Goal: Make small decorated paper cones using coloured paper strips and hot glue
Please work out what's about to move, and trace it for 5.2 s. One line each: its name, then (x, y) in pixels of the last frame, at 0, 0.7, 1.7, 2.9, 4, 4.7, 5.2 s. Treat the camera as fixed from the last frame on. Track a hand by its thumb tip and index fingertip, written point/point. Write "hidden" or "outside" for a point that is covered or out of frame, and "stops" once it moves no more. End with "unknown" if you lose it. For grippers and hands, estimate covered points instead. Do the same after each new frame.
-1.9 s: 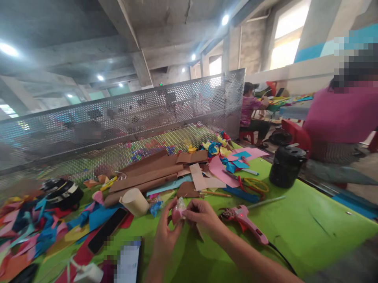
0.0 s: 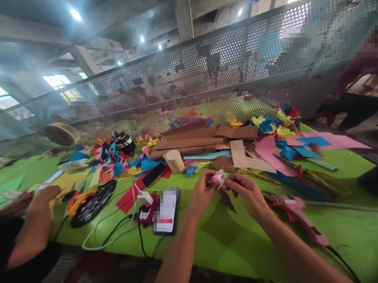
small plastic bag of pink clay: (217, 180) (220, 181) (216, 184) (215, 182) (192, 186) stops
left hand: (221, 182)/(218, 176) (219, 182)/(222, 181) (222, 181)/(219, 185) (220, 184)/(215, 183) (228, 181)/(229, 179) (223, 178)/(223, 180) (213, 181)/(216, 179)
right hand: (223, 179)/(226, 188) (222, 180)/(220, 179) (222, 185)/(221, 184) (223, 183)/(226, 183) (226, 181)/(226, 184) (222, 184)/(225, 189) (223, 183)/(223, 185)

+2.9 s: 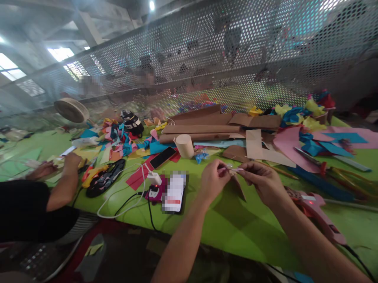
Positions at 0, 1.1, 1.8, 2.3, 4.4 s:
small plastic bag of pink clay: (226, 169) (201, 170) stops
left hand: (231, 171)/(226, 170) (242, 169)/(242, 167) (236, 166)/(235, 168) (225, 168)/(228, 166) unknown
right hand: (237, 171)/(239, 171) (239, 169)/(238, 172) (236, 172)/(238, 177) (237, 170)/(236, 173) (213, 183)/(208, 160)

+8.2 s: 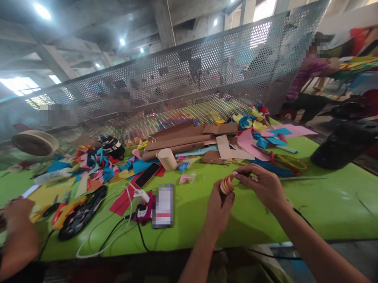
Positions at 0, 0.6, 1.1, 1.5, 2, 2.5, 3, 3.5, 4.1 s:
brown paper ice-cream cone: (226, 187) (230, 189) (229, 188) (231, 190) (232, 190) (232, 190) (235, 194) (207, 176) (213, 186)
small piece of pink clay: (235, 173) (236, 177) (236, 174) (238, 174) (237, 176) (236, 173) (238, 176) (210, 161) (217, 172)
left hand: (233, 190)/(229, 180) (235, 194)/(234, 187) (236, 193)/(233, 184) (237, 195)/(230, 182) (238, 195)/(235, 185) (239, 198)/(236, 186) (238, 210)/(243, 191) (214, 184)/(211, 186) (198, 184)/(196, 177)
right hand: (234, 175)/(233, 174) (236, 179)/(233, 175) (236, 178)/(231, 168) (235, 175)/(235, 177) (235, 176)/(234, 175) (235, 175)/(232, 173) (235, 176)/(232, 175) (261, 184)/(260, 179) (284, 195)/(281, 184)

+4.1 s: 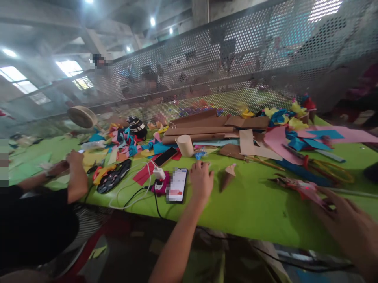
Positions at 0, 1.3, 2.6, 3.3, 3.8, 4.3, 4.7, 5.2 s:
small plastic bag of blue clay: (200, 155) (213, 148) (230, 158) (227, 159) (230, 158) (227, 159) (226, 160) (224, 161)
left hand: (212, 172)/(210, 166) (215, 152)/(211, 141) (225, 163)/(232, 157) (222, 161)/(225, 162) (236, 165)/(232, 156) (233, 161)/(228, 160) (230, 159)/(226, 161) (229, 160)/(223, 162)
right hand: (309, 202)/(308, 190) (306, 181)/(305, 169) (234, 157)/(235, 162) (231, 161)/(233, 166) (237, 156)/(238, 162) (235, 159)/(236, 160) (233, 159)/(234, 162) (230, 162)/(229, 161)

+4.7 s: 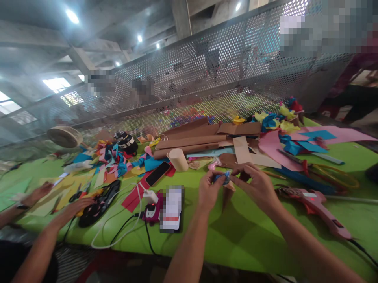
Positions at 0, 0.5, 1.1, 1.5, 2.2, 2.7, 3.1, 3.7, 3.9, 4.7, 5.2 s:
small plastic bag of blue clay: (223, 178) (222, 178) (222, 180) (220, 178) (214, 175) (193, 165) stops
small piece of blue clay: hidden hidden hidden hidden (238, 171) (224, 177) hidden hidden hidden hidden hidden
left hand: (228, 175)/(223, 176) (227, 176)/(221, 177) (227, 179)/(225, 178) (227, 175)/(222, 176) (219, 173)/(217, 171) (220, 167)/(225, 165) (219, 166)/(226, 166) (223, 171)/(224, 171) (218, 171)/(220, 169) (216, 185)/(234, 178) (225, 184)/(228, 170)
right hand: (231, 175)/(232, 177) (229, 178)/(227, 176) (232, 183)/(232, 184) (227, 181)/(228, 181) (233, 173)/(237, 173) (225, 177)/(223, 180) (226, 181)/(218, 181) (227, 181)/(220, 180) (227, 188)/(218, 180) (214, 207)/(205, 174) (215, 188)/(208, 164)

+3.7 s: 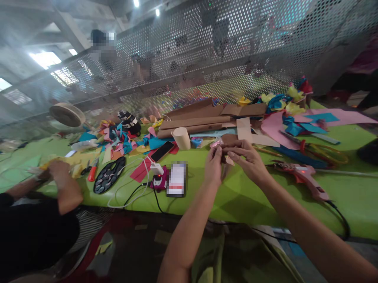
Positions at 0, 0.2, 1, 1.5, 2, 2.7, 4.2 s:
left hand: (224, 146)/(225, 146) (219, 146)/(221, 145) (216, 158)/(234, 152) (226, 156)/(229, 145) (220, 157)/(227, 146) (214, 160)/(218, 145) (219, 160)/(224, 147)
right hand: (227, 153)/(221, 153) (227, 159)/(219, 153) (215, 172)/(208, 146) (216, 159)/(211, 139) (219, 161)/(215, 135) (212, 185)/(204, 152) (225, 154)/(218, 132)

